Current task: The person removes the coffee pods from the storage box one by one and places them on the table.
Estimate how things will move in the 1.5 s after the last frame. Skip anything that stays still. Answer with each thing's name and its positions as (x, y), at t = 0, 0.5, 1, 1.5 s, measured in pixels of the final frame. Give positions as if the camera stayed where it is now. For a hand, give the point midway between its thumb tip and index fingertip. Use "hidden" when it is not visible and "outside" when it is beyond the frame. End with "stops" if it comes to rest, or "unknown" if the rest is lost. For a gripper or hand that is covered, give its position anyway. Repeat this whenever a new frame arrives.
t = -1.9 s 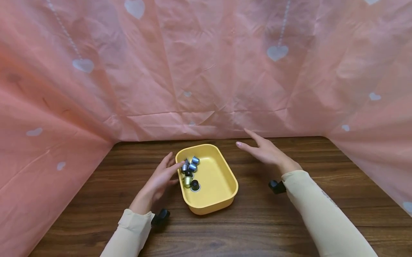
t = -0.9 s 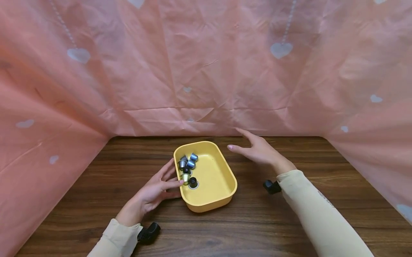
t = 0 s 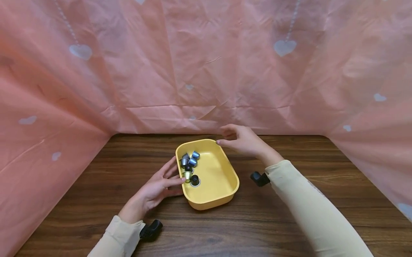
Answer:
right hand: (222, 136) (211, 137) (198, 139) (192, 144)

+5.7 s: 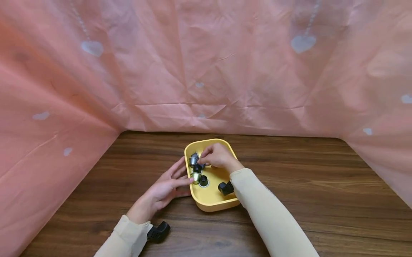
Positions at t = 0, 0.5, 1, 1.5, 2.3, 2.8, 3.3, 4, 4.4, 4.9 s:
blue metallic coffee pod: (202, 165) (200, 163) (200, 163) (201, 163) (200, 163) (201, 162) (200, 163) (200, 163) (201, 159) (201, 157)

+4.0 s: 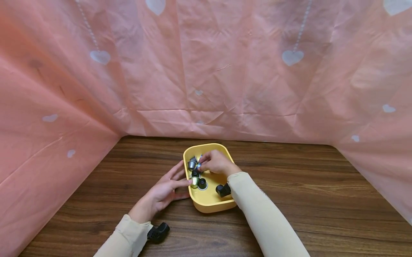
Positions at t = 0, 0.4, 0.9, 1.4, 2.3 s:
blue metallic coffee pod: (198, 166) (198, 162) (199, 160) (198, 159) (200, 151)
right hand: (202, 167) (201, 162) (200, 161) (201, 160) (203, 151)

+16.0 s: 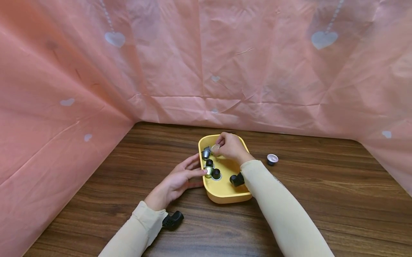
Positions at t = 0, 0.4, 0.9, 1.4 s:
blue metallic coffee pod: (216, 149) (214, 146) (214, 139) (224, 136)
right hand: (220, 149) (218, 146) (218, 139) (227, 137)

